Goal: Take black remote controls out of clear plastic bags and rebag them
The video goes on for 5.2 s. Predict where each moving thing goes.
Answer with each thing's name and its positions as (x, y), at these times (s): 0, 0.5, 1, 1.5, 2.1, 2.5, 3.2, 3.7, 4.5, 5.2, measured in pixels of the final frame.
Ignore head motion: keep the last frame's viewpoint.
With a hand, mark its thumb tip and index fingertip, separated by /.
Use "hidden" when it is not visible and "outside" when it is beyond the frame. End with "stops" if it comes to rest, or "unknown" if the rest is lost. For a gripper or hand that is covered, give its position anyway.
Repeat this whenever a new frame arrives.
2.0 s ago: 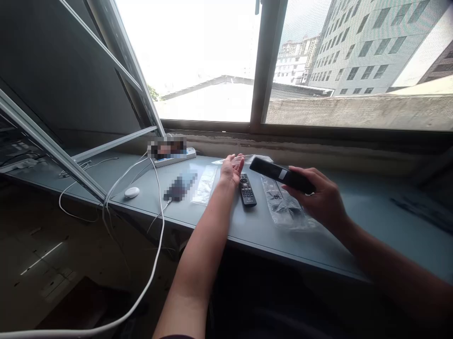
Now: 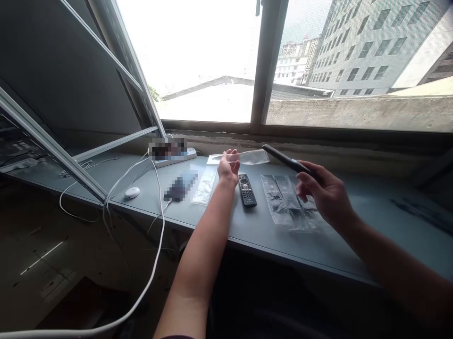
black remote control: (290, 163) (293, 167) (293, 166) (286, 171) (284, 171) (284, 171) (284, 174) (279, 168) (272, 164) (258, 158)
clear plastic bag: (239, 157) (233, 158) (236, 158) (240, 159) (227, 159) (229, 160) (236, 160) (250, 155) (255, 154) (247, 154)
left hand: (226, 152)/(230, 150) (216, 153)/(222, 148) (222, 153)/(228, 148) (235, 146)/(243, 148) (218, 158)/(219, 153) (222, 158)/(224, 152) (227, 154)/(234, 151) (264, 156)/(264, 158) (272, 163)/(271, 163) (247, 148)/(245, 150)
right hand: (301, 174)/(297, 167) (319, 164)/(313, 179) (317, 165)/(311, 178) (305, 167)/(301, 181) (304, 167)/(301, 181) (304, 166)/(301, 182) (301, 168)/(299, 180) (299, 169)/(293, 177) (289, 178)/(289, 181) (293, 175)/(289, 172)

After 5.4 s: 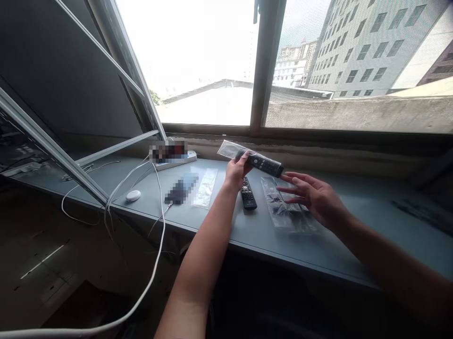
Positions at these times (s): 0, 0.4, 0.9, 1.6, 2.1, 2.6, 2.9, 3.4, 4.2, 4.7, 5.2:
black remote control: (260, 162) (257, 160) (254, 159) (259, 164) (259, 166) (252, 169) (253, 174) (257, 174) (276, 173) (267, 191) (260, 197)
clear plastic bag: (248, 157) (258, 161) (259, 162) (264, 166) (265, 168) (258, 170) (259, 176) (261, 180) (278, 175) (270, 195) (260, 205)
left hand: (248, 151)/(247, 153) (267, 163)/(267, 163) (265, 163)/(263, 162) (264, 160)/(264, 163) (252, 161)/(249, 159) (244, 152)/(244, 158) (249, 163)/(248, 160) (251, 160)/(252, 160) (256, 155)/(258, 156) (253, 165)/(239, 152) (242, 165)/(240, 161)
right hand: (291, 179)/(286, 175) (291, 182)/(279, 176) (290, 179)/(279, 176) (293, 177)/(283, 176) (292, 178)/(284, 177) (287, 187)/(280, 182) (281, 200)/(277, 197) (291, 195)/(284, 187) (286, 187)/(283, 176) (279, 202)/(271, 204) (271, 225)/(263, 226)

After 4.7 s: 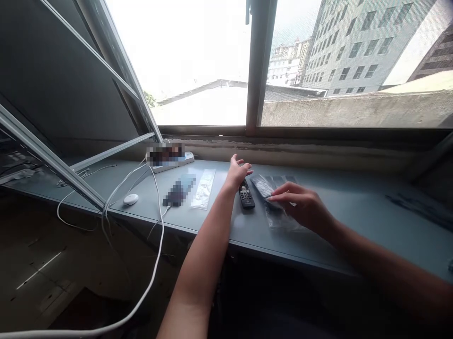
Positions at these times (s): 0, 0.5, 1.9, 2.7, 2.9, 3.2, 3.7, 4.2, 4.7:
black remote control: (265, 190) (257, 197) stops
clear plastic bag: (268, 194) (259, 205) stops
clear plastic bag: (203, 188) (203, 188) (205, 191) (265, 184) (272, 181) (266, 176) (255, 167) (250, 165) (249, 163)
left hand: (251, 164)/(237, 152) (239, 165)/(237, 161) (230, 172)/(233, 166) (270, 169)/(270, 159) (265, 164)/(262, 154) (252, 154)/(248, 149) (259, 159)/(263, 158) (255, 157)/(253, 162) (259, 157)/(257, 162)
right hand: (277, 200)/(269, 203) (269, 223)/(262, 225) (272, 203)/(271, 209) (286, 185)/(281, 189) (287, 186)/(286, 178) (285, 190)/(281, 184) (272, 176)/(275, 170) (279, 175)/(279, 166) (279, 181)/(275, 164)

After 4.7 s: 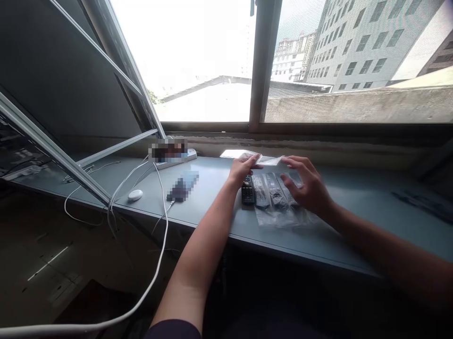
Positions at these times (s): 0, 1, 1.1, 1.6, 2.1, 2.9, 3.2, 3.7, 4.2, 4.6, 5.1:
black remote control: (248, 189) (248, 189) (248, 189) (248, 189) (248, 189) (248, 189) (248, 189) (248, 189) (248, 189) (247, 189) (247, 200)
clear plastic bag: (253, 158) (254, 160) (254, 159) (255, 160) (256, 160) (256, 163) (259, 165) (256, 164) (240, 156) (228, 153) (228, 154)
left hand: (262, 154)/(260, 159) (265, 156)/(263, 158) (264, 158)/(262, 157) (266, 158)/(265, 156) (265, 156)/(264, 155) (237, 153)/(239, 156) (234, 153)/(238, 153) (227, 149)/(236, 148) (234, 147)/(241, 142) (218, 148)/(224, 144) (218, 147)/(223, 144)
right hand: (282, 177)/(279, 160) (276, 183)/(271, 168) (276, 182)/(271, 169) (273, 186)/(267, 174) (273, 186)/(268, 173) (274, 186)/(267, 179) (274, 185)/(267, 176) (274, 186)/(265, 177) (272, 192)/(268, 168) (255, 220)/(242, 199) (256, 231)/(242, 213)

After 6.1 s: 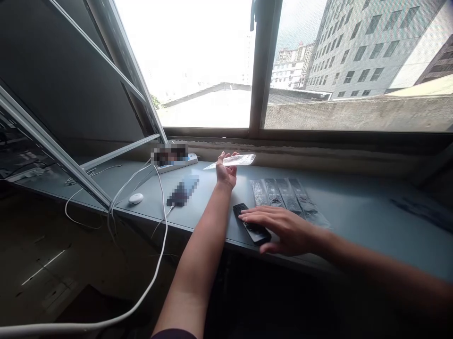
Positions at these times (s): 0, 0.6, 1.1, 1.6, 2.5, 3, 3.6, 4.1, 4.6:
black remote control: (251, 224) (264, 187) (268, 178) (286, 171) (285, 180) (286, 176) (289, 186) (281, 184) (286, 184)
left hand: (222, 150)/(228, 152) (224, 152)/(228, 153) (224, 152)/(228, 153) (222, 159)/(227, 159) (227, 160)/(231, 160) (228, 160)/(232, 160) (228, 159)/(233, 159) (232, 158)/(237, 158) (232, 159)/(237, 158)
right hand: (260, 255)/(240, 222) (285, 174)/(270, 184) (278, 177)/(272, 178) (274, 183)/(276, 174) (286, 175)/(282, 178) (289, 171)/(278, 175) (285, 176)/(271, 178) (282, 179)/(276, 179) (281, 180)/(277, 178)

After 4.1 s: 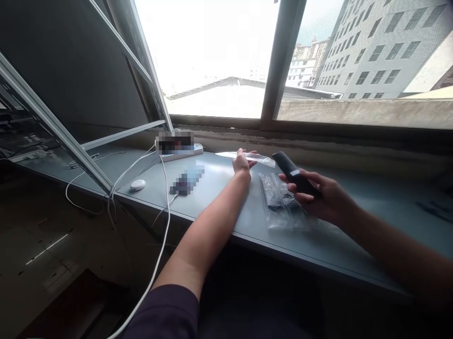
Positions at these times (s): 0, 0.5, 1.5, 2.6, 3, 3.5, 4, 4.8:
black remote control: (296, 176) (302, 176) (296, 173) (291, 185) (284, 174) (286, 173) (282, 173) (277, 167)
clear plastic bag: (246, 157) (247, 158) (245, 158) (248, 158) (234, 156) (235, 157) (247, 149) (252, 149)
left hand: (241, 148)/(245, 149) (241, 149)/(246, 149) (238, 150)/(243, 150) (244, 148)/(251, 147) (219, 148)/(230, 144) (221, 148)/(233, 144) (252, 140)/(257, 141) (272, 149)/(272, 150)
right hand: (298, 171)/(290, 171) (296, 172)/(291, 169) (297, 168)/(286, 170) (289, 186)/(290, 179) (289, 175)/(283, 172) (290, 173)/(286, 171) (287, 174)/(284, 172) (286, 178)/(288, 173)

